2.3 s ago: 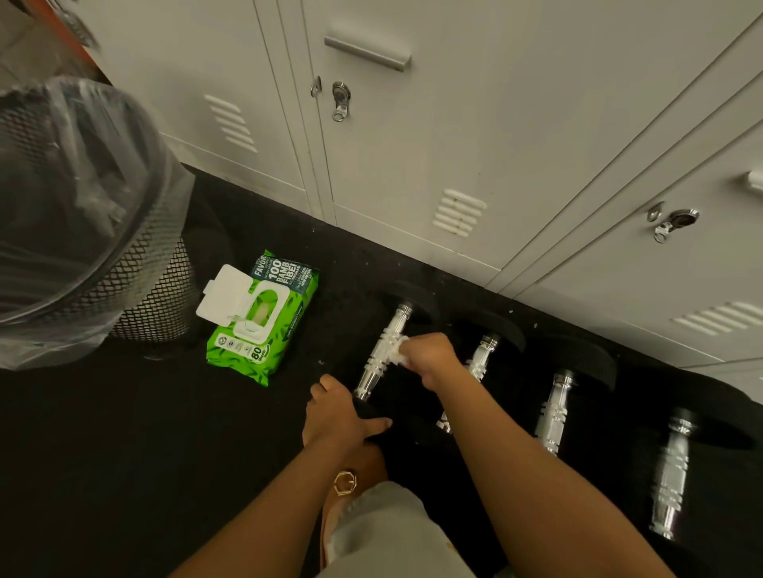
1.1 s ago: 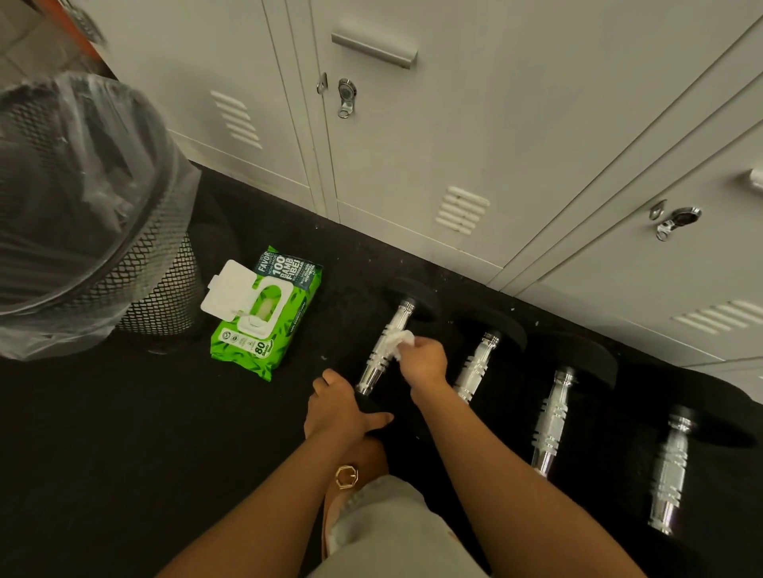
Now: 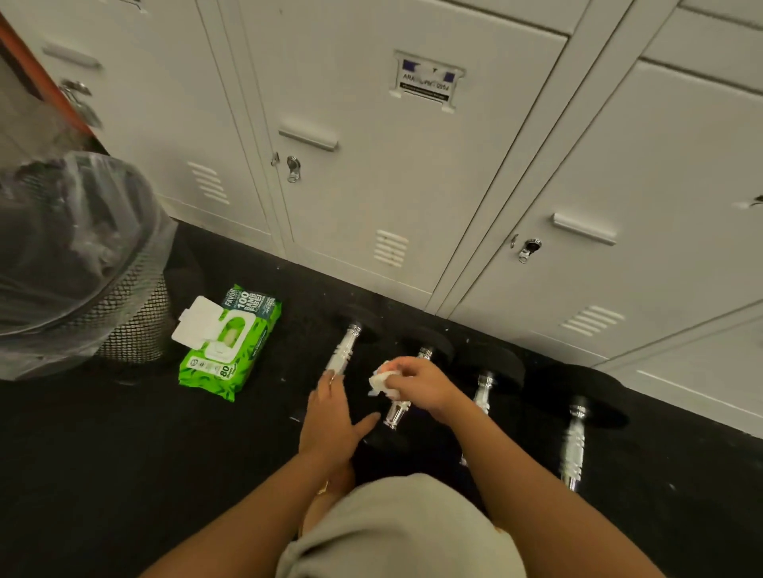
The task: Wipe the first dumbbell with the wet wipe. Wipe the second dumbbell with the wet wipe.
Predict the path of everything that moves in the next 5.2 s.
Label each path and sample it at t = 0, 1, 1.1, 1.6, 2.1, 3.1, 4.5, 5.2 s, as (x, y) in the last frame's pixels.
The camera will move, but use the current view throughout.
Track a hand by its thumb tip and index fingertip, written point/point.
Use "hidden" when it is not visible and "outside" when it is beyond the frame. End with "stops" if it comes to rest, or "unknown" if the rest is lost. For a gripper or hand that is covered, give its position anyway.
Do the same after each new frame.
white wet wipe: (383, 383) (389, 420) (388, 414) (387, 412) (385, 417) hidden (400, 383) hidden
left hand: (378, 410)/(342, 368) (414, 448)/(366, 416) stops
right hand: (385, 380)/(377, 375) (383, 408)/(377, 410) (386, 403)/(380, 403) (384, 401)/(384, 402) (376, 407)/(380, 404) (386, 386)/(383, 381) (400, 376)/(396, 367) (410, 368)/(408, 361)

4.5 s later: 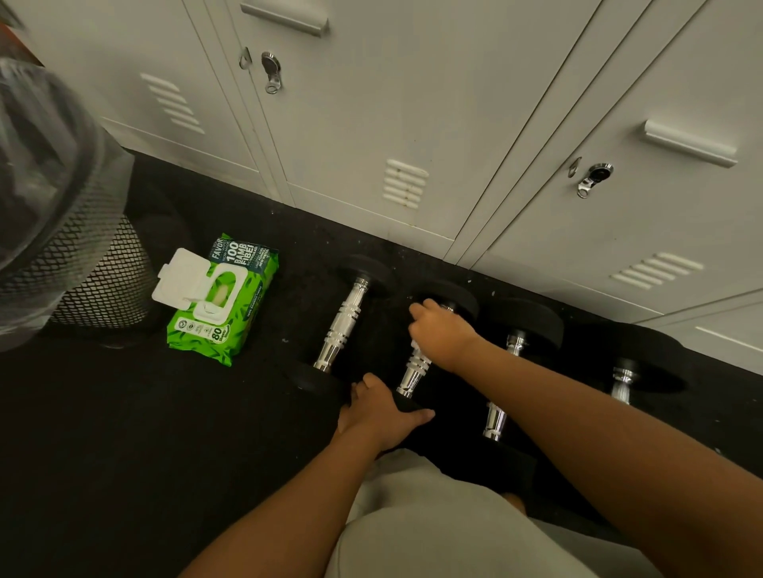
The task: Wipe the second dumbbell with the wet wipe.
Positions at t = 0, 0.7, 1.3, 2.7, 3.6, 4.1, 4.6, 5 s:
white wet wipe: (416, 346) hidden hidden (402, 378) (412, 390) (408, 389) (419, 361) (406, 380)
right hand: (417, 337)/(412, 326) (428, 328)/(426, 320) (423, 333)/(418, 321) (399, 368)/(394, 360) (419, 385)/(401, 377) (420, 385)/(403, 375) (423, 360)/(418, 351) (421, 390)/(409, 378)

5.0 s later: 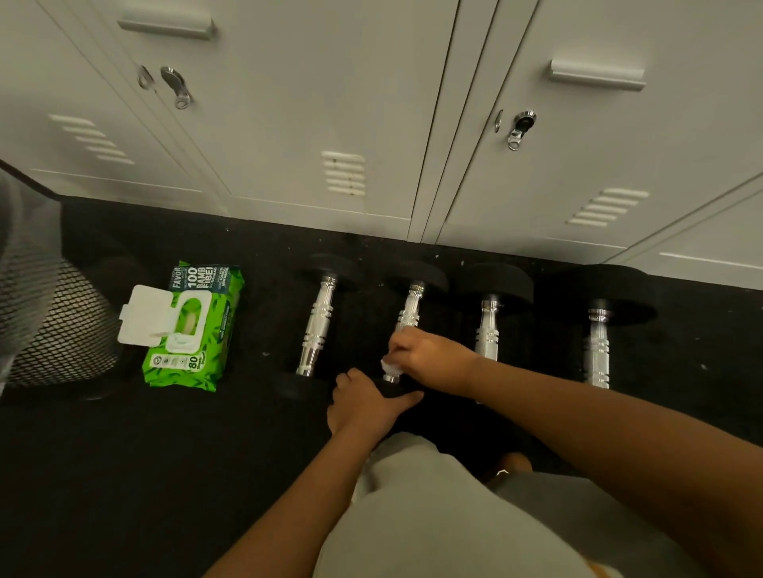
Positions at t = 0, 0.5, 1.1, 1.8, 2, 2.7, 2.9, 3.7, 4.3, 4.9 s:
white wet wipe: (391, 366) (398, 349) (398, 349) (400, 340) (394, 357) (397, 334) (397, 337) (407, 303) (411, 298) (408, 293)
left hand: (422, 391)/(358, 369) (426, 389)/(363, 350) (422, 397)/(372, 363) (422, 399)/(373, 368) (420, 398)/(371, 366) (420, 397)/(369, 368) (421, 398)/(369, 368) (420, 395)/(371, 373) (414, 396)/(366, 370) (414, 394)/(364, 366)
right hand: (406, 372)/(393, 363) (409, 349)/(389, 337) (407, 353)/(389, 342) (410, 341)/(395, 328) (407, 357)/(387, 346) (401, 336)/(388, 321) (406, 337)/(389, 322) (418, 307)/(405, 285) (419, 304)/(413, 288) (419, 294)/(416, 285)

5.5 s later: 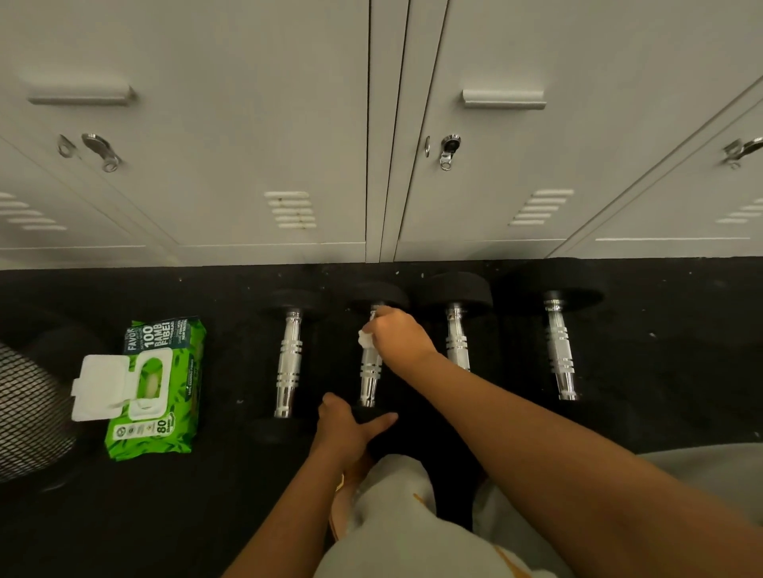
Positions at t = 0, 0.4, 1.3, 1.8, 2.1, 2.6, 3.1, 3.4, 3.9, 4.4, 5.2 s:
white wet wipe: (366, 340) (366, 356) (368, 395) (368, 387) (369, 369) (368, 388) (371, 342) (370, 346) (371, 343) (372, 342) (376, 318)
right hand: (381, 336)/(372, 323) (376, 352)/(366, 344) (379, 389)/(366, 386) (378, 389)/(372, 383) (377, 372)/(372, 364) (376, 388)/(369, 380) (380, 344)/(374, 337) (379, 349)/(371, 342) (382, 343)/(374, 337) (384, 342)/(376, 338) (392, 319)/(384, 312)

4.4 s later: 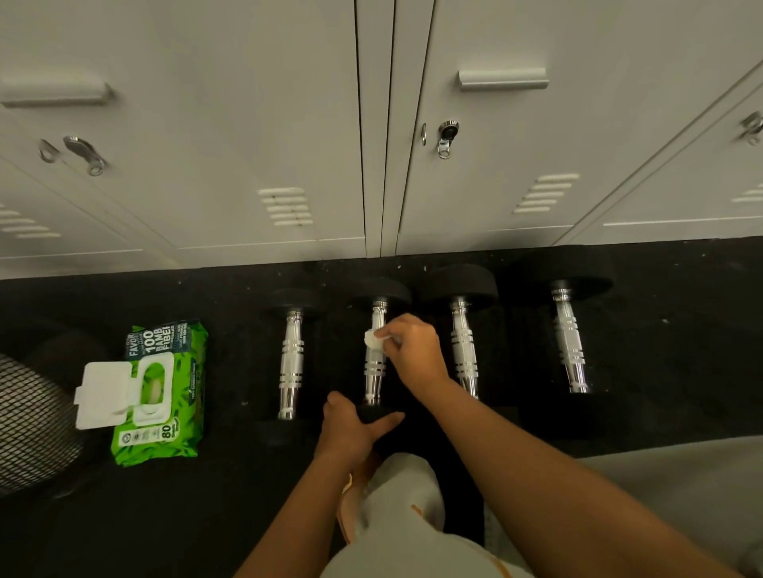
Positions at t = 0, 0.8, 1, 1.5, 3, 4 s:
white wet wipe: (376, 340) (379, 315) (378, 328) (378, 343) (390, 320) (391, 326)
right hand: (387, 339)/(379, 335) (394, 315)/(386, 308) (394, 325)/(385, 319) (393, 345)/(384, 338) (400, 316)/(392, 325) (397, 323)/(392, 331)

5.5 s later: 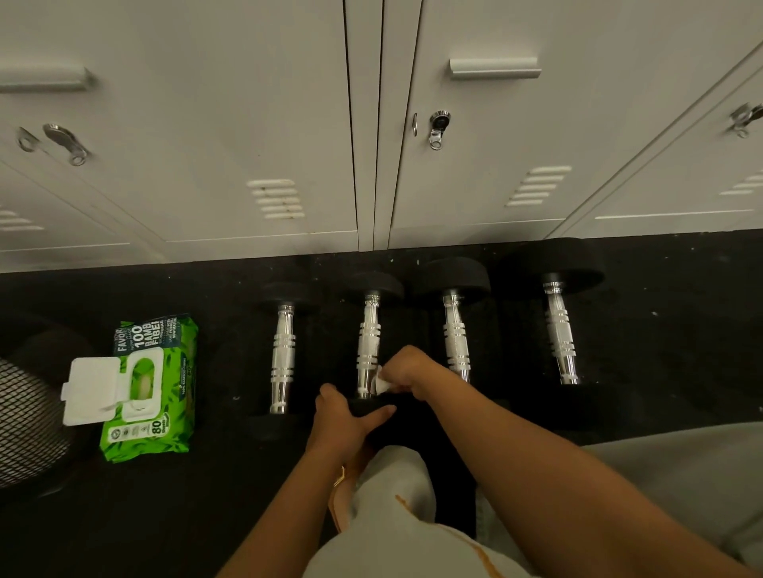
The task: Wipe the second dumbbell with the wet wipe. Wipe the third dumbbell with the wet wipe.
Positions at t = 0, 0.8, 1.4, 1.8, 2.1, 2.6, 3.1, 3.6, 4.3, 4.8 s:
white wet wipe: (381, 383) (375, 385) (408, 358) (465, 379) (461, 385) (455, 395) (449, 395) (455, 387) (456, 379) (454, 374)
left hand: (392, 407)/(343, 383) (391, 408)/(339, 382) (396, 399)/(343, 370) (481, 340)/(415, 333) (485, 406)/(430, 394) (503, 408)/(426, 410) (497, 408)/(422, 408) (500, 407)/(423, 401) (509, 407)/(424, 399) (508, 408)/(424, 397)
right hand: (380, 379)/(382, 383) (377, 382)/(379, 386) (405, 354)/(389, 344) (469, 369)/(449, 370) (459, 385)/(453, 381) (460, 383)/(452, 388) (455, 385)/(450, 388) (453, 374)/(445, 373) stops

